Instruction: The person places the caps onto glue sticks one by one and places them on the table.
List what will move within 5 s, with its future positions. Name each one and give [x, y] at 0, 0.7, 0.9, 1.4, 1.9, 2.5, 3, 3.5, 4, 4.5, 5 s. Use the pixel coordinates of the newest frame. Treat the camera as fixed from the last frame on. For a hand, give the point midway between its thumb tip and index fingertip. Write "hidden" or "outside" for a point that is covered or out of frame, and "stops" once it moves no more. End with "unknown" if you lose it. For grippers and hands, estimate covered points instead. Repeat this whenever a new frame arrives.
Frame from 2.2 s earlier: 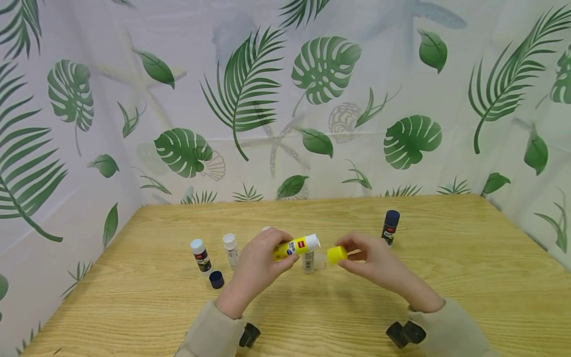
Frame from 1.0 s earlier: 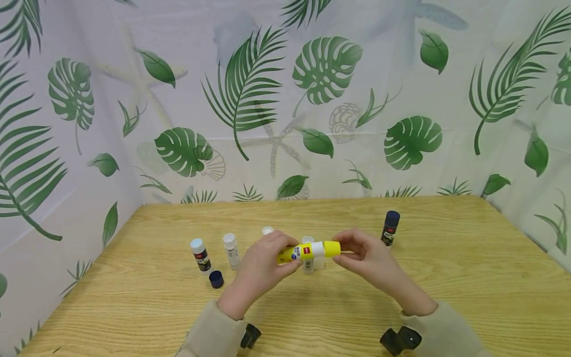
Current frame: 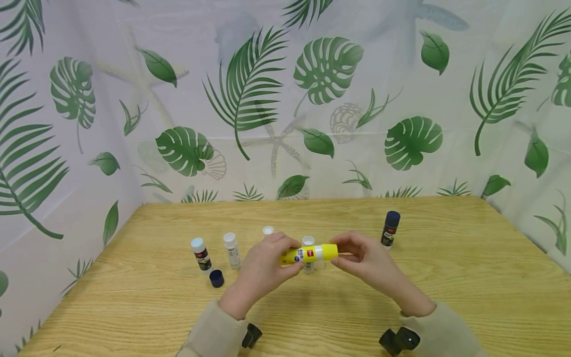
yellow cap: [330, 252] [329, 253] [328, 253] [327, 251] [328, 250] [328, 249] [328, 251] [327, 248] [328, 243] [324, 234] [318, 229]
right hand: [335, 246] [334, 247] [334, 246] [337, 244] [337, 243] [338, 243] [338, 242] [337, 240] [339, 236] [334, 226] [328, 222]

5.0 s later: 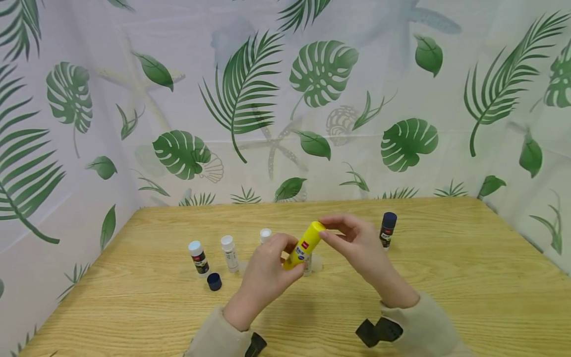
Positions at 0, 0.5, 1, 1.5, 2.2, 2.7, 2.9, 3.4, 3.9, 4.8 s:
yellow glue stick: [302, 250] [300, 247] [300, 248] [302, 248] [307, 235] [331, 221] [341, 217] [350, 221] [354, 229] [355, 239]
yellow cap: [315, 231] [311, 227] [313, 229] [314, 229] [320, 214] [342, 202] [352, 201] [358, 205] [360, 213] [358, 222]
right hand: [325, 224] [316, 229] [315, 231] [315, 231] [321, 216] [341, 204] [350, 202] [357, 206] [361, 214] [360, 221]

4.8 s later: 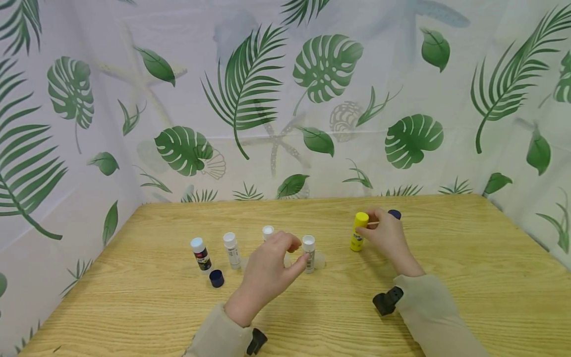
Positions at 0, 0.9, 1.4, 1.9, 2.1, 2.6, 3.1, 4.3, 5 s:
right hand: [363, 218] [363, 217] [363, 218] [366, 213] [367, 210] [366, 204] [345, 210] [336, 233] [336, 233]

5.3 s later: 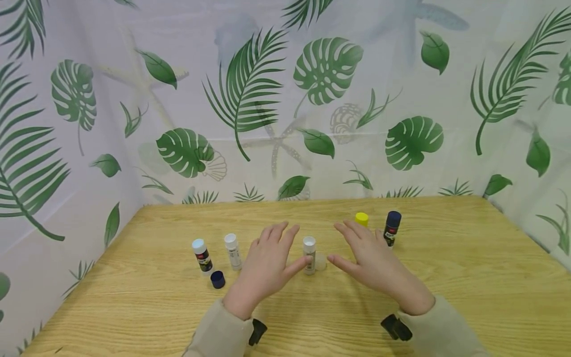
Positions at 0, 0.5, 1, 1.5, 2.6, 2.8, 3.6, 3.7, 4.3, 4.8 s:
white glue stick: [310, 255] [310, 255] [310, 255] [310, 255] [309, 258] [308, 256] [304, 237] [304, 235] [299, 230] [297, 229]
left hand: [312, 236] [318, 217] [320, 230] [319, 238] [319, 249] [319, 245] [316, 231] [315, 230] [312, 225] [310, 224]

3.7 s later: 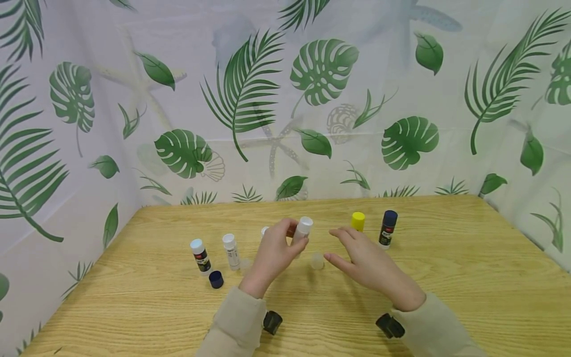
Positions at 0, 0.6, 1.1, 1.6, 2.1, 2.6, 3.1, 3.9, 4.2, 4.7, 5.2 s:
white glue stick: [301, 234] [297, 230] [294, 229] [292, 224] [296, 224] stops
left hand: [313, 229] [309, 225] [308, 223] [304, 219] [306, 220] [307, 225] stops
right hand: [332, 237] [332, 237] [333, 235] [328, 225] [326, 234] [321, 246] [321, 255] [322, 261] [322, 260] [322, 262] [325, 266]

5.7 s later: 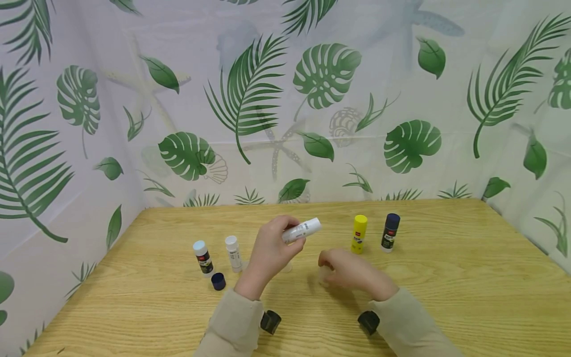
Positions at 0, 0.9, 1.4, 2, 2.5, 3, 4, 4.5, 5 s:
white glue stick: [301, 230] [300, 229] [301, 230] [305, 234] [307, 234] hidden hidden [311, 235] [311, 233]
translucent cap: [324, 273] [332, 240] [335, 226] stops
right hand: [328, 264] [338, 235] [342, 222] [338, 223] stops

